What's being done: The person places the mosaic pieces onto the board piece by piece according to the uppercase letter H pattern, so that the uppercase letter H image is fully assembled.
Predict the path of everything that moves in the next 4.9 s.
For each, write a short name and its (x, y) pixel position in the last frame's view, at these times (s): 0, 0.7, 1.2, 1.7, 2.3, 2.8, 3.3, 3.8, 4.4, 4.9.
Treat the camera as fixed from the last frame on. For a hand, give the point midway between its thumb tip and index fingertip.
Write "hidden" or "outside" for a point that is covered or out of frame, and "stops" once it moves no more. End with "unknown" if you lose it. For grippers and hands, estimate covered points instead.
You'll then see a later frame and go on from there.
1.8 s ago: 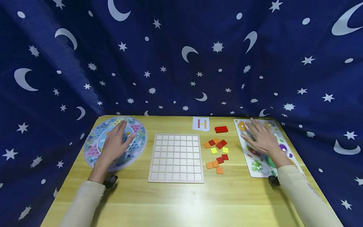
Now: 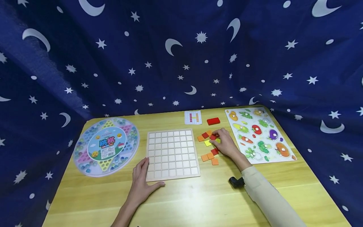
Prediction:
red square mosaic tile: (213, 137) (213, 137) (213, 137) (212, 137) (212, 138) (212, 138) (211, 137) (211, 137) (197, 135) (170, 137)
right hand: (216, 138) (216, 138) (216, 139) (216, 139) (215, 139) (215, 139) (215, 139) (214, 139) (200, 136) (175, 138)

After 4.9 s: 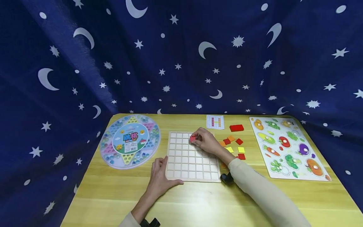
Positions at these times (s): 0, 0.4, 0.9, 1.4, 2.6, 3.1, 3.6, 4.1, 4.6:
red square mosaic tile: (192, 139) (185, 140) stops
right hand: (196, 140) (189, 142) (188, 142) (189, 143) (189, 142) (189, 143) (197, 144) (226, 142) (232, 141)

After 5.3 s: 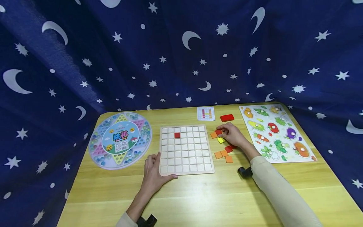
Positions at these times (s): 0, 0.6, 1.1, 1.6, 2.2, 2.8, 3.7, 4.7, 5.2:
red square mosaic tile: (218, 132) (218, 134) (218, 134) (218, 133) (218, 134) (217, 134) (197, 134) (177, 141) (177, 141)
right hand: (222, 133) (222, 135) (222, 135) (222, 135) (222, 135) (220, 136) (200, 137) (180, 144) (180, 144)

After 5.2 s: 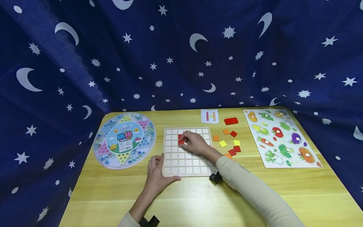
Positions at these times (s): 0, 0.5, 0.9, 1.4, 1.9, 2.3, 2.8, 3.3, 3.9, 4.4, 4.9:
right hand: (184, 145) (184, 146) (184, 146) (184, 146) (184, 145) (184, 145) (184, 145) (189, 145) (217, 139) (231, 135) (235, 134)

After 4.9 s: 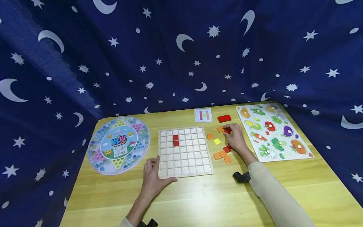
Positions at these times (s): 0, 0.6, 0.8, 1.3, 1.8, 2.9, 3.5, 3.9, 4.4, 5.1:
red square mosaic tile: (227, 131) (226, 132) (226, 132) (226, 132) (225, 133) (222, 133) (218, 132) (211, 133) (198, 136) (180, 145)
right hand: (229, 131) (227, 131) (228, 132) (229, 133) (228, 133) (224, 134) (220, 134) (213, 134) (200, 137) (181, 148)

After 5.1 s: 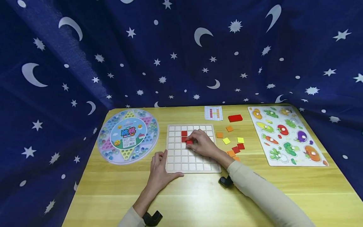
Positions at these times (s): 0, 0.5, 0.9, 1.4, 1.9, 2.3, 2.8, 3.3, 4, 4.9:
right hand: (190, 145) (186, 147) (186, 148) (185, 147) (185, 147) (185, 148) (186, 148) (186, 148) (187, 148) (226, 145)

